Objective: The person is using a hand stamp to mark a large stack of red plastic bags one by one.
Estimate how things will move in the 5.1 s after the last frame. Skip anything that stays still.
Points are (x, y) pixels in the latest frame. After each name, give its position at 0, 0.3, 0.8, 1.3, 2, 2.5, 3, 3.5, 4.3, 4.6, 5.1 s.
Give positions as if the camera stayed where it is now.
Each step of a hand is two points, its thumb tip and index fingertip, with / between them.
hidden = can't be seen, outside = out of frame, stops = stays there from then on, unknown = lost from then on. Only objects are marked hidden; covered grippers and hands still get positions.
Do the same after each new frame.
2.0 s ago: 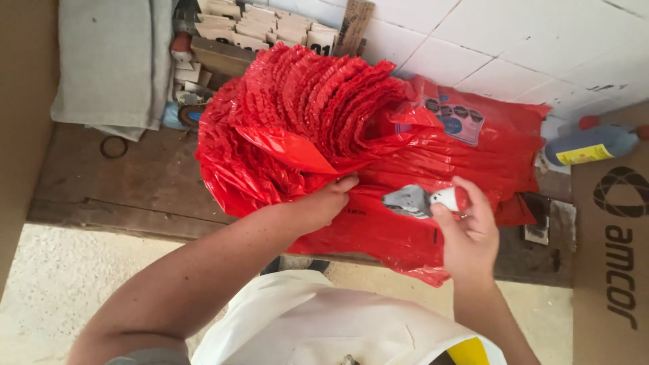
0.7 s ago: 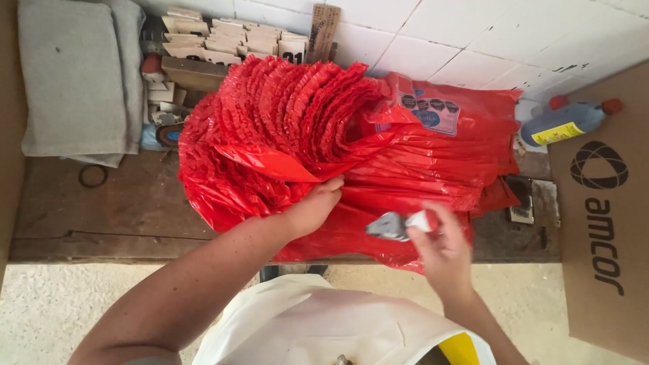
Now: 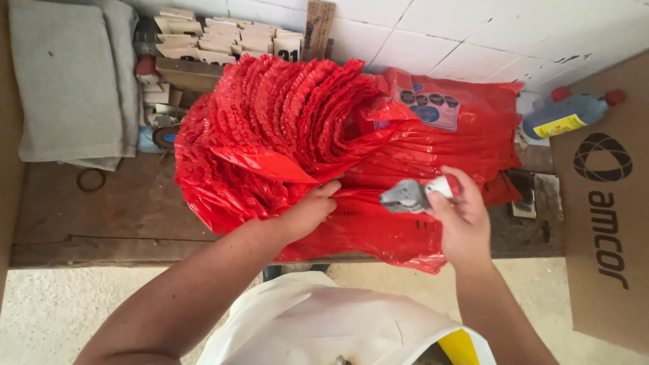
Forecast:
grey hand stamp with white and red handle: (418, 194) (421, 225) (395, 237) (363, 216) (495, 183) (547, 178) (556, 173) (458, 214) (385, 200) (423, 231) (386, 230)
stack of red plastic bags: (345, 162) (344, 163) (344, 162) (346, 163) (341, 163) (331, 162) (349, 167) (356, 162) (350, 166) stops
left hand: (338, 201)/(346, 187) (337, 204)/(347, 194) (338, 186)/(347, 185) (338, 190)/(344, 188) (344, 183)/(341, 173) (311, 246)/(330, 200) (323, 220)/(321, 213) (335, 192)/(337, 194) (350, 174)/(347, 181) (341, 196)/(351, 180) (338, 183)/(338, 187)
right hand: (431, 197)/(445, 170) (436, 230)/(450, 204) (406, 243)/(414, 217) (367, 225)/(378, 199) (507, 189)/(528, 167) (557, 181)/(569, 165) (565, 174)/(583, 159) (471, 218)/(483, 191) (394, 206)/(409, 179) (438, 235)/(455, 213) (393, 240)/(406, 213)

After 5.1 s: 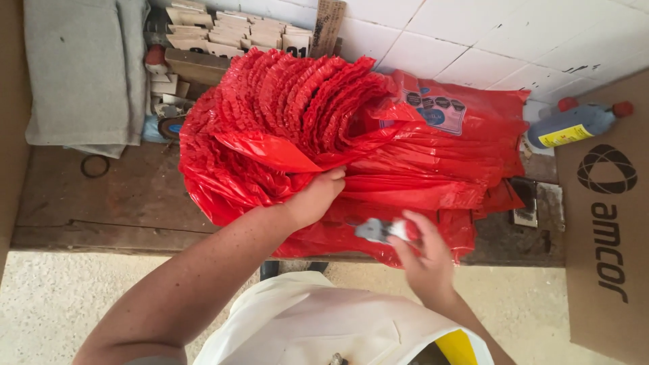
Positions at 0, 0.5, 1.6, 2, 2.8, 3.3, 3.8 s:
grey hand stamp with white and red handle: (386, 230) (413, 186) (549, 186) (451, 216) (468, 218) (407, 233) (418, 204)
left hand: (340, 181)/(341, 185) (337, 204)/(344, 184) (342, 198)/(341, 182) (337, 198)/(337, 181) (343, 223)/(343, 217) (349, 192)/(348, 193) (329, 243)/(339, 223)
right hand: (393, 240)/(407, 213) (424, 190)/(441, 164) (556, 187)/(574, 171) (467, 217)/(487, 194) (481, 223)/(503, 204) (409, 242)/(425, 221) (429, 206)/(445, 183)

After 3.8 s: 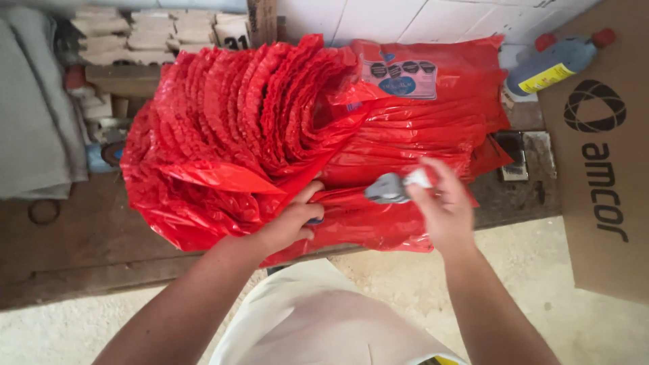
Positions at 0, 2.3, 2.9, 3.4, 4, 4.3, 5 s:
grey hand stamp with white and red handle: (399, 187) (553, 118) (371, 221) (349, 188) (389, 225) (351, 207) (441, 183)
stack of red plastic bags: (314, 147) (331, 147) (316, 150) (315, 152) (319, 148) stops
left hand: (316, 241)/(323, 219) (330, 192)/(330, 177) (319, 162)/(312, 178) (321, 191)/(329, 176) (323, 172)/(328, 150) (323, 173)/(328, 161) (321, 189)/(325, 164)
right hand: (411, 188)/(424, 160) (564, 120)/(585, 100) (378, 229)/(389, 203) (356, 187)/(365, 158) (403, 229)/(418, 198) (353, 215)/(366, 191) (456, 185)/(478, 160)

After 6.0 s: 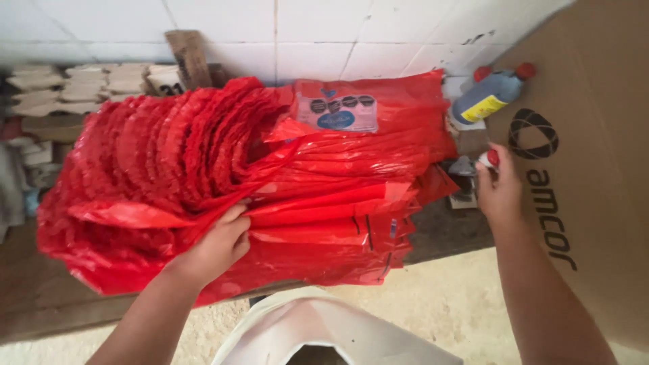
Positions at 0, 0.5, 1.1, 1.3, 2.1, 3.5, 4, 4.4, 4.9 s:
grey hand stamp with white and red handle: (473, 163) (360, 227) (272, 217) (318, 210) (484, 196) (498, 148) (260, 239) (294, 211) (477, 189)
stack of red plastic bags: (251, 188) (265, 180) (246, 185) (241, 187) (250, 183) (272, 185) (262, 182) (251, 186) (246, 183)
left hand: (243, 235)/(241, 230) (246, 217)/(238, 219) (235, 232)/(239, 227) (233, 227)/(236, 221) (247, 232)/(251, 206) (231, 215)/(248, 201) (245, 214)/(244, 219) (236, 215)/(247, 213) (244, 220)/(250, 197)
right hand: (483, 164)/(492, 145) (380, 225)/(385, 197) (280, 217)/(283, 188) (329, 209)/(343, 183) (491, 206)/(520, 185) (511, 147)/(503, 151) (265, 251)/(267, 225) (303, 213)/(310, 183) (489, 195)/(512, 178)

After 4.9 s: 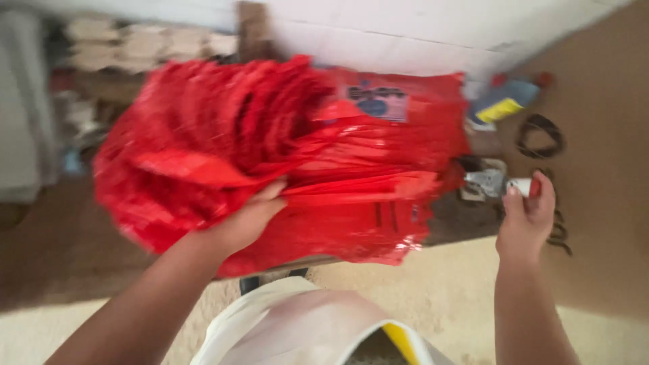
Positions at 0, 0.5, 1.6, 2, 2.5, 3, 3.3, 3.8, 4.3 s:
grey hand stamp with white and red handle: (501, 185) (498, 164) (365, 214) (344, 212) (308, 216) (372, 188) (421, 200) (427, 207) (448, 230)
stack of red plastic bags: (284, 165) (291, 161) (312, 166) (304, 161) (305, 162) (296, 164) (300, 163) (298, 165) (309, 168)
left hand: (282, 201)/(285, 180) (289, 205)/(290, 180) (279, 185)/(285, 178) (280, 195)/(295, 170) (291, 186)/(296, 169) (279, 200)/(285, 172) (286, 199)/(291, 177) (295, 191)/(299, 185) (289, 212)/(299, 213)
right hand: (512, 191)/(534, 176) (507, 168)/(518, 151) (383, 214)/(387, 188) (362, 196)/(344, 183) (313, 225)/(320, 198) (383, 188)/(396, 163) (434, 203)/(446, 183) (445, 210)/(455, 190) (462, 219)/(464, 212)

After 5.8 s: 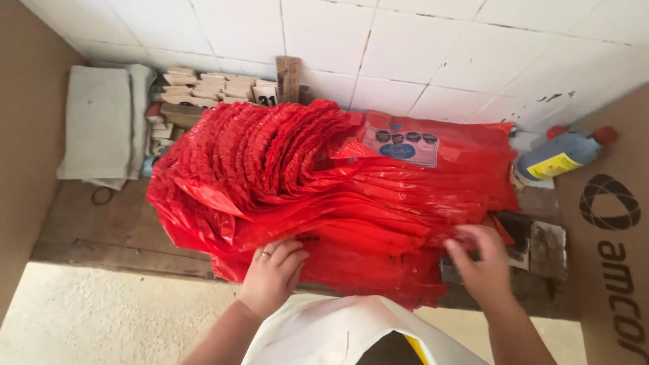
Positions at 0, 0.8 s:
grey hand stamp with white and red handle: (458, 266) (474, 270)
left hand: (302, 264)/(306, 254) (287, 261)/(297, 210)
right hand: (450, 245)/(457, 230) (370, 282)/(364, 247)

